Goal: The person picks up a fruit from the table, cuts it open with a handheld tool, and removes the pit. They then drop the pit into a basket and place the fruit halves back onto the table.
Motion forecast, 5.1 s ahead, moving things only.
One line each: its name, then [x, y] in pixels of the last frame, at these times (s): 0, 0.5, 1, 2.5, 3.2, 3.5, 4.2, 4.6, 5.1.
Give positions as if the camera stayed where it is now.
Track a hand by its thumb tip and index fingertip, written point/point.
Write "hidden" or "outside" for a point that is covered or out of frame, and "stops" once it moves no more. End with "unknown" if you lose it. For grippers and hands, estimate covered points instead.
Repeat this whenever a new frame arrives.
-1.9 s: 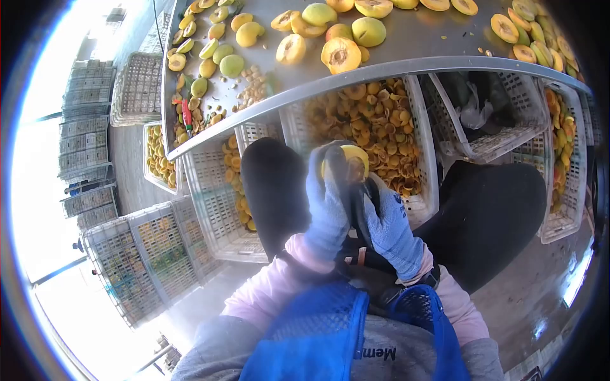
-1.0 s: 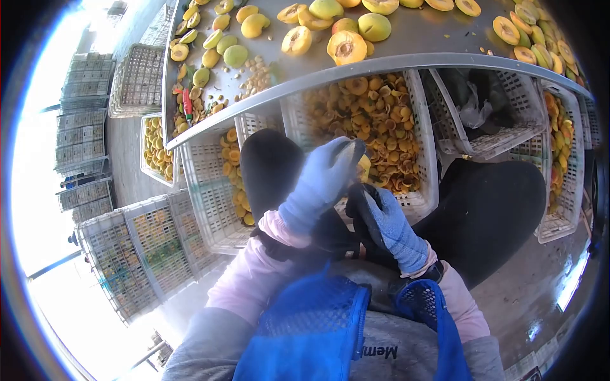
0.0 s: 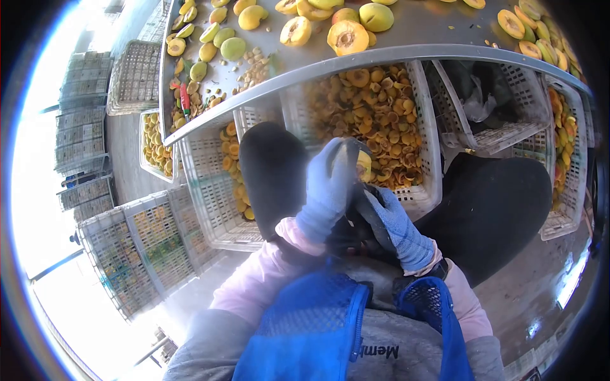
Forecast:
metal pitting tool with dark handle: [371, 193] [368, 190] [365, 204] [391, 133] [370, 173] [378, 185] [370, 182] [370, 184] [361, 190]
yellow-green peach half: [359, 165] [358, 159] [372, 169] hidden hidden hidden hidden hidden hidden
yellow peach half: [295, 31] [295, 31] [295, 31] [356, 106] [353, 148] [363, 156] [344, 149] [354, 151] [363, 160]
left hand: [354, 144]/[361, 149] [345, 142]/[352, 136] [370, 152]/[386, 158] [364, 103]/[358, 83] [347, 128]/[354, 125] [363, 134]/[369, 142] [356, 134]/[360, 132] [369, 141]/[368, 140] [350, 133]/[379, 153]
right hand: [354, 200]/[348, 193] [355, 201]/[358, 178] [365, 186]/[352, 221] [384, 148]/[379, 152] [360, 185]/[367, 159] [362, 193]/[359, 190] [362, 177]/[352, 195] [368, 178]/[353, 203] [368, 175]/[362, 208]

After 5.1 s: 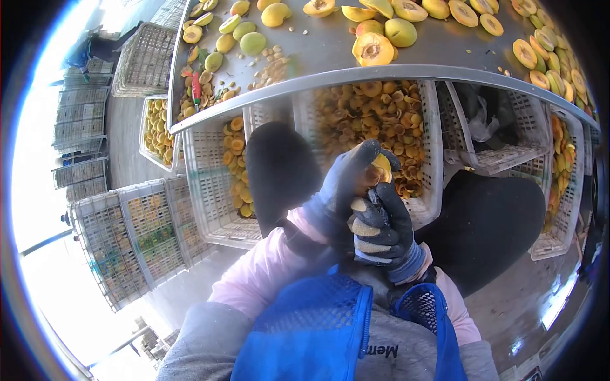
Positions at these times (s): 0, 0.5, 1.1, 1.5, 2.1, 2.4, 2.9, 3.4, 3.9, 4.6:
metal pitting tool with dark handle: [374, 198] [379, 187] [392, 148] [382, 146] [373, 185] [374, 194] [375, 205] [363, 208] [379, 186] outside
yellow peach half: [377, 170] [230, 159] hidden hidden hidden hidden hidden hidden hidden hidden
large yellow peach half: [373, 50] [373, 50] [380, 40] [332, 141] [353, 157] [357, 162] [366, 171] [359, 174] [260, 191] hidden
left hand: [371, 142]/[393, 165] [224, 147]/[217, 141] [386, 48]/[376, 21] [339, 139]/[335, 116] [341, 146]/[352, 138] [353, 148]/[359, 144] [360, 161]/[369, 159] [359, 162]/[368, 166] [235, 188]/[250, 171] outside
right hand: [381, 184]/[375, 215] [387, 179]/[374, 205] [395, 158]/[376, 181] [388, 161]/[367, 173] [363, 196]/[370, 175] [364, 203]/[364, 183] [381, 185]/[368, 219] [372, 192]/[373, 229] [387, 178]/[370, 199] outside

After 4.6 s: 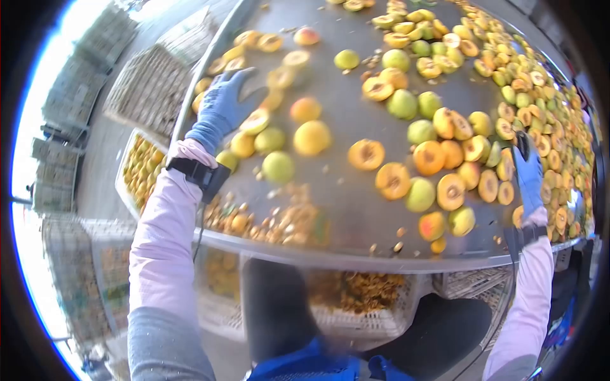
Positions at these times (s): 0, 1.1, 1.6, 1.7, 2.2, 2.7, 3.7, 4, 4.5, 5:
metal pitting tool with dark handle: [522, 145] [510, 181] [462, 326] [436, 344] [376, 372] [381, 364] [381, 348] [380, 351] [369, 367] [383, 334]
orange peach half: [366, 154] [343, 185] [398, 244] [402, 316] [361, 348] [375, 348] [378, 339] [378, 334] [376, 334] [355, 317]
left hand: [262, 91]/[254, 70] [335, 199]/[329, 175] [395, 250]/[392, 214] [399, 329]/[408, 302] [360, 355]/[373, 333] [372, 362]/[380, 337] [382, 351]/[383, 334] [386, 342]/[390, 331] [383, 341]/[382, 336] [346, 318]/[359, 306]
right hand: [516, 147]/[522, 135] [500, 192]/[495, 172] [458, 335]/[446, 316] [432, 354]/[422, 333] [369, 379]/[377, 369] [370, 367]/[378, 360] [365, 354]/[380, 339] [364, 357]/[371, 337] [378, 352]/[366, 375] [386, 333]/[370, 345]

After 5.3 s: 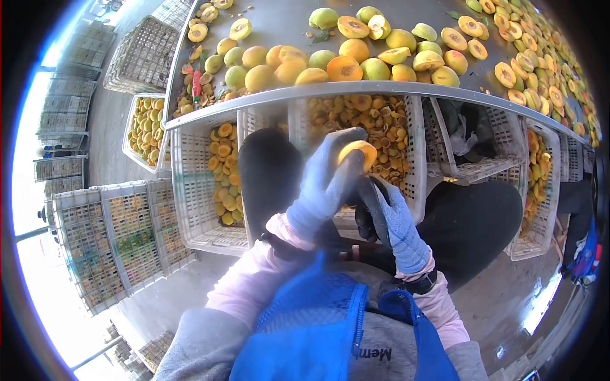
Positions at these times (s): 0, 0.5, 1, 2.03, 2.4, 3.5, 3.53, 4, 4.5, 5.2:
metal pitting tool with dark handle: [376, 188] [384, 177] [381, 182] [360, 198] [371, 176] [400, 141] [401, 142] [405, 134] [383, 149] [390, 190]
orange peach half: [357, 155] [334, 140] [351, 139] [358, 135] [334, 141] hidden hidden hidden hidden hidden
yellow peach half: [312, 77] [312, 77] [312, 77] [312, 77] [312, 77] [316, 73] [315, 72] [330, 59] [367, 130] [388, 156]
left hand: [360, 156]/[358, 133] [321, 128]/[327, 116] [345, 141]/[342, 120] [348, 139]/[349, 115] [318, 136]/[328, 120] [322, 59]/[304, 55] [320, 64]/[303, 57] [336, 53]/[332, 41] [375, 120]/[368, 107] [393, 136]/[393, 136]
right hand: [363, 191]/[355, 186] [378, 183]/[373, 185] [370, 192]/[372, 171] [359, 216]/[355, 199] [371, 188]/[369, 171] [389, 148]/[383, 151] [390, 148]/[383, 151] [393, 138]/[385, 144] [381, 162]/[385, 147] [393, 175]/[379, 201]

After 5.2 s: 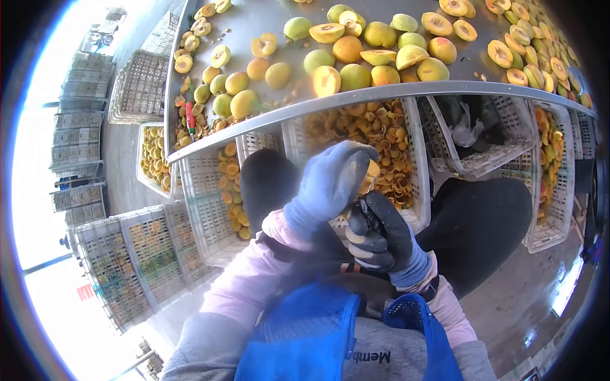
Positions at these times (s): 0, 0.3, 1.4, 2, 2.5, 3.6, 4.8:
metal pitting tool with dark handle: [368, 212] [369, 193] [350, 171] [373, 172] [363, 204] [364, 201] [346, 192]
yellow peach half: [366, 175] [305, 173] hidden hidden hidden hidden hidden
golden peach half: [245, 105] [245, 105] [327, 140] [342, 177] [359, 181] [344, 171] hidden
left hand: [365, 156]/[369, 153] [282, 157]/[298, 151] [324, 147]/[315, 122] [346, 172]/[349, 160] [360, 177]/[359, 162] [344, 162]/[344, 157] [242, 115]/[227, 108]
right hand: [372, 195]/[356, 226] [381, 180]/[370, 195] [349, 188]/[349, 175] [360, 186]/[369, 170] [357, 211]/[365, 195] [356, 210]/[358, 190] [355, 180]/[340, 204]

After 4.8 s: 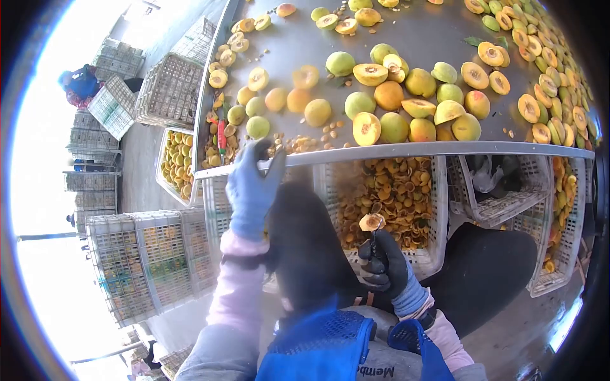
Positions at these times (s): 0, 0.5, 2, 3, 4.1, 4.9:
metal pitting tool with dark handle: [374, 241] [399, 231] [378, 256] [380, 218] [393, 247] [383, 256]
yellow-orange peach half: [317, 112] [359, 164] [382, 236] hidden hidden hidden
green peach half: [257, 127] [257, 127] [257, 127] [268, 116] [385, 226] [373, 242]
left hand: [283, 155]/[268, 144] [350, 160]/[359, 139] [382, 220]/[391, 224] [274, 115]/[268, 111] [380, 216]/[386, 207] [375, 251]/[382, 223]
right hand: [383, 231]/[367, 253] [403, 226]/[379, 243] [376, 262]/[359, 274] [388, 217]/[369, 239] [386, 256]/[388, 236] [374, 260]/[370, 250]

